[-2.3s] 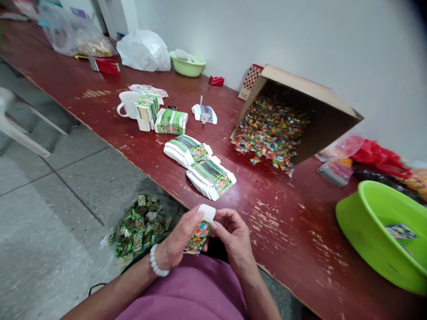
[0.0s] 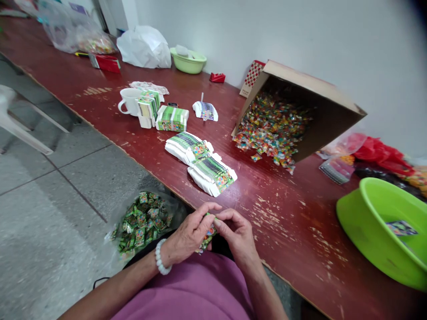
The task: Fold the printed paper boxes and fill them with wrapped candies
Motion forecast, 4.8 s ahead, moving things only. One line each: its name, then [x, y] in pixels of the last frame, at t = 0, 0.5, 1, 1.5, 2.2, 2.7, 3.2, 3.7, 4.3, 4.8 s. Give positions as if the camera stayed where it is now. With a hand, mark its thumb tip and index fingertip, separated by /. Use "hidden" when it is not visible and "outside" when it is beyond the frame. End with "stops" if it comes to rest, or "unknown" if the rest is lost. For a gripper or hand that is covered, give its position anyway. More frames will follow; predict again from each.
green printed paper box: [207, 234] [201, 230] [200, 229] [200, 226] [199, 228] [148, 216] hidden hidden hidden hidden
green printed paper box: [218, 175] [218, 175] [218, 175] [218, 175] [218, 175] [218, 175] [218, 175] [218, 174] [227, 217] [230, 214]
left hand: [217, 216]/[224, 211] [212, 214]/[217, 206] [207, 203]/[218, 203] [209, 201]/[214, 200] [206, 210]/[208, 204] [157, 210]/[160, 200] [183, 181]/[185, 173] [214, 190]/[215, 176] [230, 228]/[248, 227] [251, 224]/[245, 229]
right hand: [215, 221]/[217, 222] [210, 217]/[213, 218] [212, 215]/[211, 221] [190, 244]/[205, 203] [194, 237]/[200, 203] [198, 226]/[205, 199] [225, 191]/[235, 177] [219, 184]/[234, 173] [241, 194]/[237, 193] [240, 214]/[231, 193]

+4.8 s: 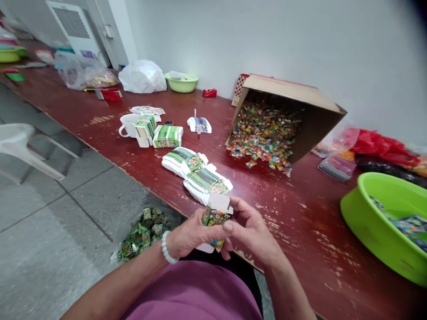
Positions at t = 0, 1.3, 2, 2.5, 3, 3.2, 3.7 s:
green printed paper box: [216, 224] [214, 232] [213, 234] [207, 234] [211, 226] [210, 220] [212, 223]
left hand: [234, 232]/[233, 238] [220, 216]/[216, 205] [221, 211]/[230, 210] [215, 213]/[222, 206] [217, 203]/[222, 202] [216, 199]/[220, 200] [218, 199]/[221, 209]
right hand: [223, 223]/[217, 204] [225, 214]/[226, 217] [221, 214]/[223, 218] [214, 225]/[214, 219] [219, 212]/[217, 211] [237, 189]/[233, 187] [244, 170]/[246, 161]

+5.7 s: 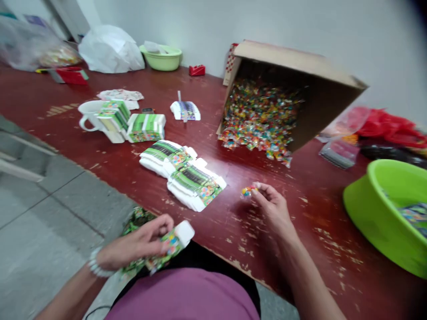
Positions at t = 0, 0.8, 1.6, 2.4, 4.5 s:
green printed paper box: [168, 248] [193, 239] [185, 246] [181, 259] hidden
small colorful candy packet: [248, 191] [206, 228] hidden hidden hidden
left hand: [177, 243]/[173, 237] [203, 243]/[207, 225] [190, 223]/[194, 222] [189, 225]/[203, 223] [90, 217]/[90, 207]
right hand: [249, 190]/[249, 187] [217, 220]/[209, 221] [206, 236]/[205, 232] [196, 244]/[195, 245] unknown

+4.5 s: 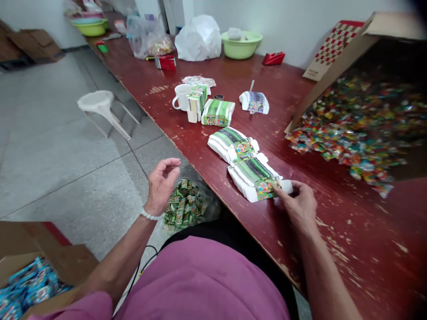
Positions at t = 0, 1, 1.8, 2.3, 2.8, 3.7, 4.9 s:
green printed paper box: hidden [272, 252] [278, 256] [278, 252] [271, 235] [283, 242] [282, 250]
left hand: [182, 169]/[181, 162] [267, 255]/[286, 258] [286, 277]/[285, 275] [285, 277]/[285, 265] [287, 244]/[279, 251] [282, 230]/[277, 217] [281, 221]/[285, 247]

